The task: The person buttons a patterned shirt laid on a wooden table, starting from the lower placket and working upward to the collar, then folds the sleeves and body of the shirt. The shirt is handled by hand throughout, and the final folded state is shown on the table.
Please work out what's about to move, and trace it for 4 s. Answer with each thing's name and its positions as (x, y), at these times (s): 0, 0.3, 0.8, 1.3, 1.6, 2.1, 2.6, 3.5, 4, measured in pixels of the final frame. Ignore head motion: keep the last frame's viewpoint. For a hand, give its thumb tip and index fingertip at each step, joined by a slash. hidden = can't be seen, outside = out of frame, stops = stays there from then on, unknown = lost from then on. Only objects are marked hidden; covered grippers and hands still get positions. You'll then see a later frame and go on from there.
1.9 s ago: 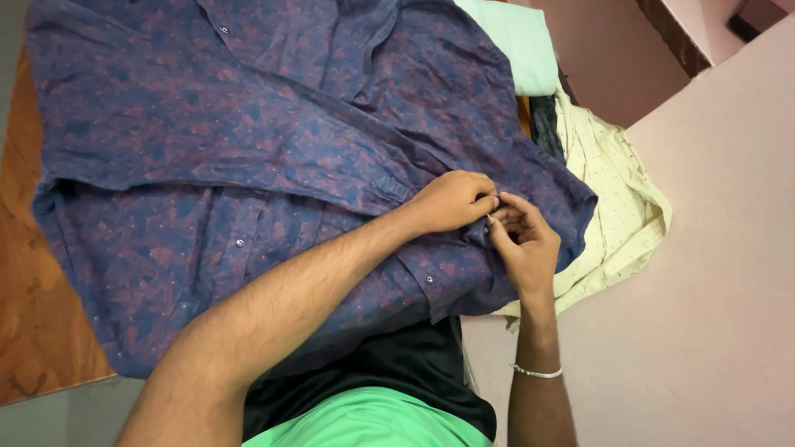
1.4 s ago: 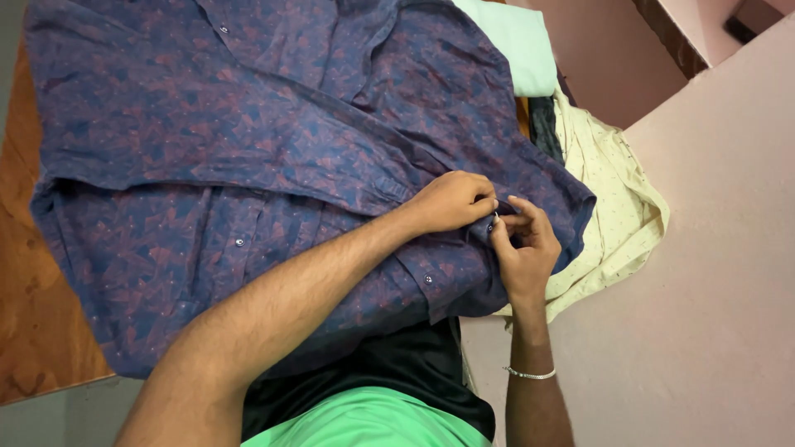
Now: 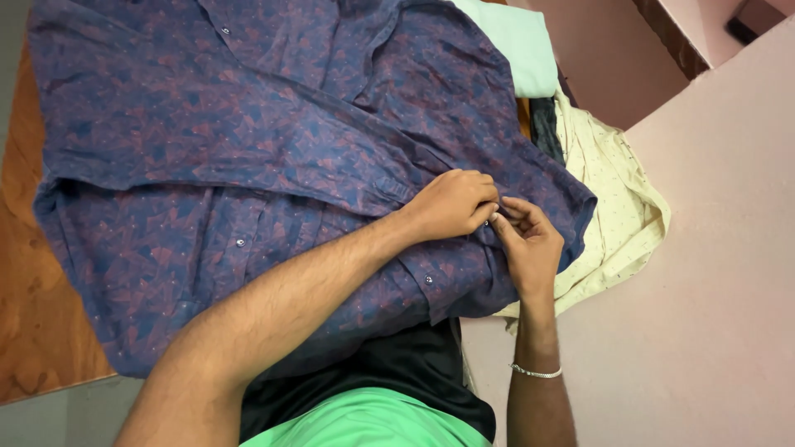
purple-blue patterned shirt: (298, 168) (299, 169) (301, 168) (300, 170) (300, 170) (299, 169) (303, 168) (311, 178) (317, 180)
left hand: (493, 208)/(489, 205) (493, 208)/(490, 205) (492, 211)/(490, 206) (500, 205)/(500, 204) (497, 209)/(501, 204) (500, 207)/(494, 205) (502, 194)/(498, 190) (494, 244)/(492, 237) (222, 100)/(219, 93)
right hand: (496, 217)/(505, 200) (499, 216)/(507, 202) (501, 213)/(508, 202) (510, 214)/(519, 200) (512, 214)/(519, 201) (512, 216)/(518, 209) (534, 213)/(544, 193) (506, 234)/(506, 210) (507, 238)/(511, 212)

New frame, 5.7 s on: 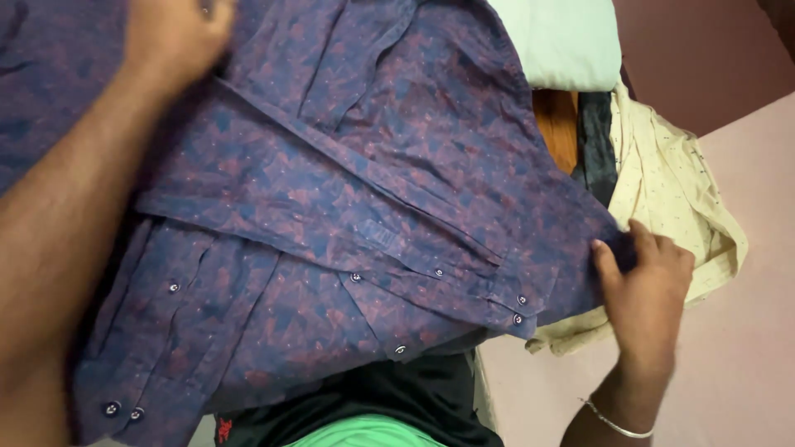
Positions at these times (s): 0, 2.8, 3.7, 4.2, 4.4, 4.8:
purple-blue patterned shirt: (304, 180) (220, 234) (180, 212) (194, 215) (203, 246) (201, 285)
left hand: (247, 4)/outside outside/(200, 393) (90, 427)/(40, 385) (200, 425)/(206, 373) outside/(139, 418) outside
right hand: (600, 244)/(627, 220) outside (61, 94)/(49, 61) (98, 108)/(88, 74) (150, 125)/(150, 81) (256, 258)/(273, 181)

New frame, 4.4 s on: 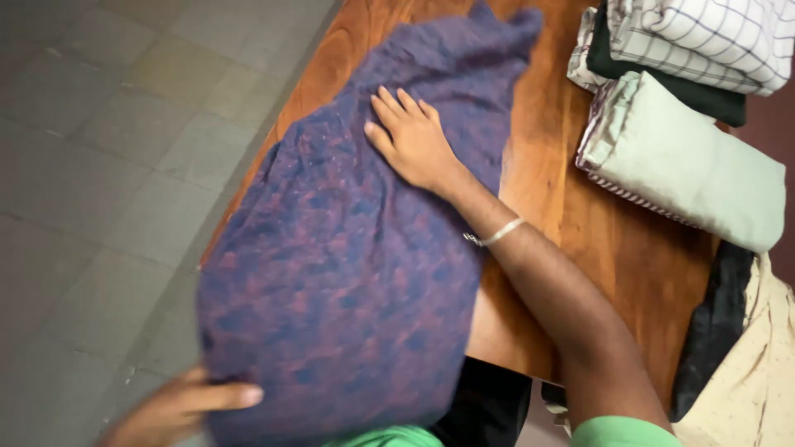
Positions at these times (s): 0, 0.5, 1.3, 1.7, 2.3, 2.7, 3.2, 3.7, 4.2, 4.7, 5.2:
purple-blue patterned shirt: (360, 236) (342, 266) (397, 260) (456, 215) (458, 212) (459, 209) (449, 210) (483, 213) (447, 192) (452, 193) (449, 201)
left hand: (243, 395)/(259, 357) (132, 321)/(148, 305) (209, 155)/(213, 145) (348, 92)/(345, 54) (287, 192)/(288, 145) (165, 217)/(170, 214) (164, 170)/(167, 160) (334, 133)/(344, 118) (596, 358)/(638, 320) (589, 346)/(619, 293) (583, 347)/(611, 306)
right hand: (368, 132)/(376, 98) (422, 264)/(452, 205) (548, 295)/(564, 252) (609, 272)/(625, 236) (613, 277)/(629, 241) (610, 273)/(626, 236) (612, 275)/(628, 238) (711, 414)/(724, 385) (696, 378)/(676, 341) (701, 360)/(664, 333) (705, 339)/(708, 317)

